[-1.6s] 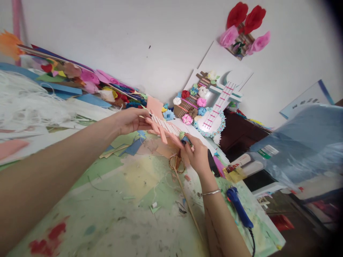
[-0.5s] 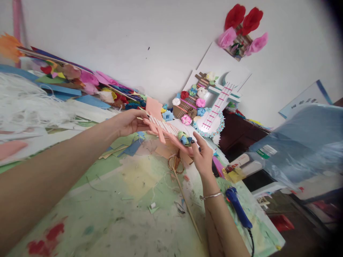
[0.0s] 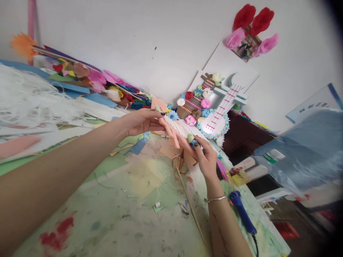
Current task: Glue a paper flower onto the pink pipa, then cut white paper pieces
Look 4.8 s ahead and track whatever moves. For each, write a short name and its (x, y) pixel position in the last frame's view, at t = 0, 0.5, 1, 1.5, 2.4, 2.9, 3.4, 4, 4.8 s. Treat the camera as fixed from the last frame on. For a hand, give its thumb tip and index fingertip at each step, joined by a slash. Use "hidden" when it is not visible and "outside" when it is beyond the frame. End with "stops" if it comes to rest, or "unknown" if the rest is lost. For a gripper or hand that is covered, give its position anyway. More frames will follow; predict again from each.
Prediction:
pink paper pipa: (180, 138) (179, 138) (180, 139) (180, 139) (178, 136) (175, 136) (178, 130) (169, 131) (174, 131)
left hand: (165, 115)/(166, 118) (165, 115)/(168, 116) (160, 116)/(163, 120) (159, 116)/(163, 120) (149, 116)/(152, 117) (146, 117)/(149, 118) (172, 136)/(174, 133) (179, 139)/(181, 139) (186, 153)/(184, 149)
right hand: (198, 145)/(193, 138) (196, 146)/(193, 139) (204, 145)/(200, 139) (201, 145)/(197, 140) (212, 149)/(213, 148) (199, 151)/(202, 148) (200, 150)/(203, 147) (191, 148)/(191, 145) (187, 147)/(190, 138)

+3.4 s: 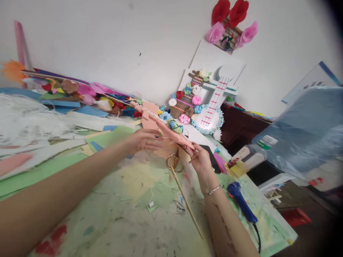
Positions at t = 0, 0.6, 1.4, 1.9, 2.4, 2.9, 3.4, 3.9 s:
pink paper pipa: (167, 130) (157, 131) (161, 131) (163, 132) (167, 132) (171, 134) (171, 134) (171, 142)
left hand: (159, 136)/(163, 133) (166, 138)/(169, 138) (175, 151)/(173, 147) (177, 150)/(174, 146) (178, 153)/(179, 143) (179, 157)/(175, 132) (175, 155)/(175, 133) (149, 143)/(158, 129)
right hand: (192, 146)/(194, 142) (180, 145)/(182, 142) (175, 144)/(178, 135) (178, 144)/(180, 136) (181, 142)/(183, 129) (181, 142)/(181, 130) (181, 142)/(184, 128) unknown

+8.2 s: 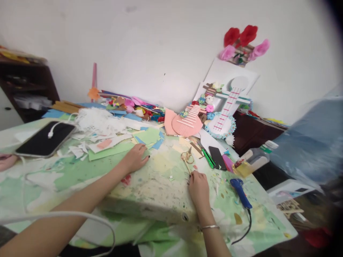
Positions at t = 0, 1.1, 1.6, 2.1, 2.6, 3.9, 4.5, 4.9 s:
white crepe paper sheet: (131, 124) (131, 124) (131, 124) (131, 124) (138, 125) (108, 100) (129, 87) (180, 144)
left hand: (148, 155)/(148, 149) (147, 159)/(149, 156) (147, 158)/(152, 153) (136, 121)/(139, 122) (134, 120)/(133, 119) (120, 84)/(117, 82) (126, 68)/(126, 67) (154, 149)/(162, 150)

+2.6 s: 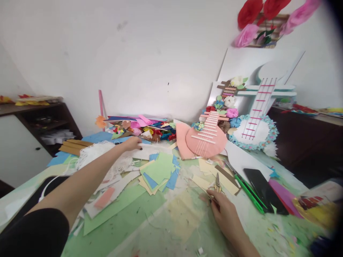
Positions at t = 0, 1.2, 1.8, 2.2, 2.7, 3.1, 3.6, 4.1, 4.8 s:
white crepe paper sheet: (147, 152) (105, 137) (121, 122) (205, 186) (194, 248) stops
gold scissors: (217, 188) (216, 191) (218, 193) (217, 192) (216, 191) (215, 191) (222, 190) (224, 199) (224, 199)
left hand: (141, 148)/(141, 147) (115, 116)/(112, 113) (110, 103)/(113, 98) (167, 217)/(180, 216) (163, 175)/(161, 166) (149, 163)/(151, 161) (155, 158)/(147, 159) (163, 171)/(155, 160) (155, 167)/(156, 154)
right hand: (214, 200)/(206, 193) (220, 200)/(214, 191) (230, 199)/(222, 189) unknown

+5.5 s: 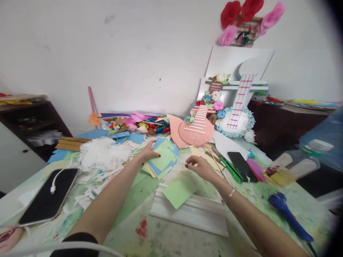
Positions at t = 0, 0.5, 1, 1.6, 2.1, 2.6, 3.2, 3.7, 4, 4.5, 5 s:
stack of blue, green and yellow papers: (162, 158) (164, 156) (156, 159) (156, 156) (155, 160) (158, 159) (148, 160) (148, 160) (148, 161) (145, 160) (158, 157)
long green paper strip: (121, 190) (121, 190) (121, 190) (121, 190) (121, 190) (121, 190) (121, 190) (121, 190) (121, 190) (124, 190) (132, 201)
left hand: (163, 156)/(158, 141) (156, 161)/(165, 143) (144, 163)/(145, 154) (151, 159)/(150, 150) (145, 153)/(144, 151) (161, 147)/(157, 148) (131, 147)/(136, 152) (152, 149)/(152, 151) (144, 146)/(144, 151) (130, 142)/(130, 148) (142, 142)/(144, 146)
right hand: (187, 166)/(187, 164) (168, 158)/(175, 143) (162, 157)/(162, 152) (164, 160)/(164, 153) unknown

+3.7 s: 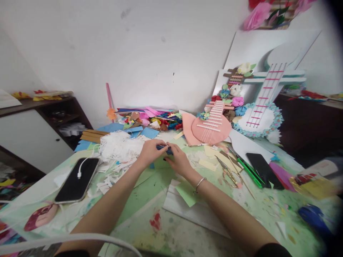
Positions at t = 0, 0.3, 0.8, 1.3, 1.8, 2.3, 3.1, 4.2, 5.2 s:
stack of blue, green and yellow papers: (162, 156) (162, 156) (159, 155) (171, 153) (174, 154) (175, 157) (175, 156) (173, 157) (176, 164)
long green paper strip: (139, 181) (139, 181) (140, 183) (146, 194) (145, 196) stops
left hand: (166, 145)/(166, 147) (158, 142)/(158, 146) (145, 137)/(145, 143) (156, 138)/(157, 141) (164, 142)/(163, 141) (175, 145)/(171, 150) (160, 143)/(160, 147) (160, 142)/(161, 148) (166, 168)/(160, 156)
right hand: (168, 158)/(166, 142) (169, 159)/(168, 152) (168, 158)/(167, 156) (180, 156)/(179, 150) (178, 157)/(178, 153) (178, 158)/(178, 156) (182, 158)/(182, 149) (183, 159)/(182, 155) (191, 165)/(191, 152)

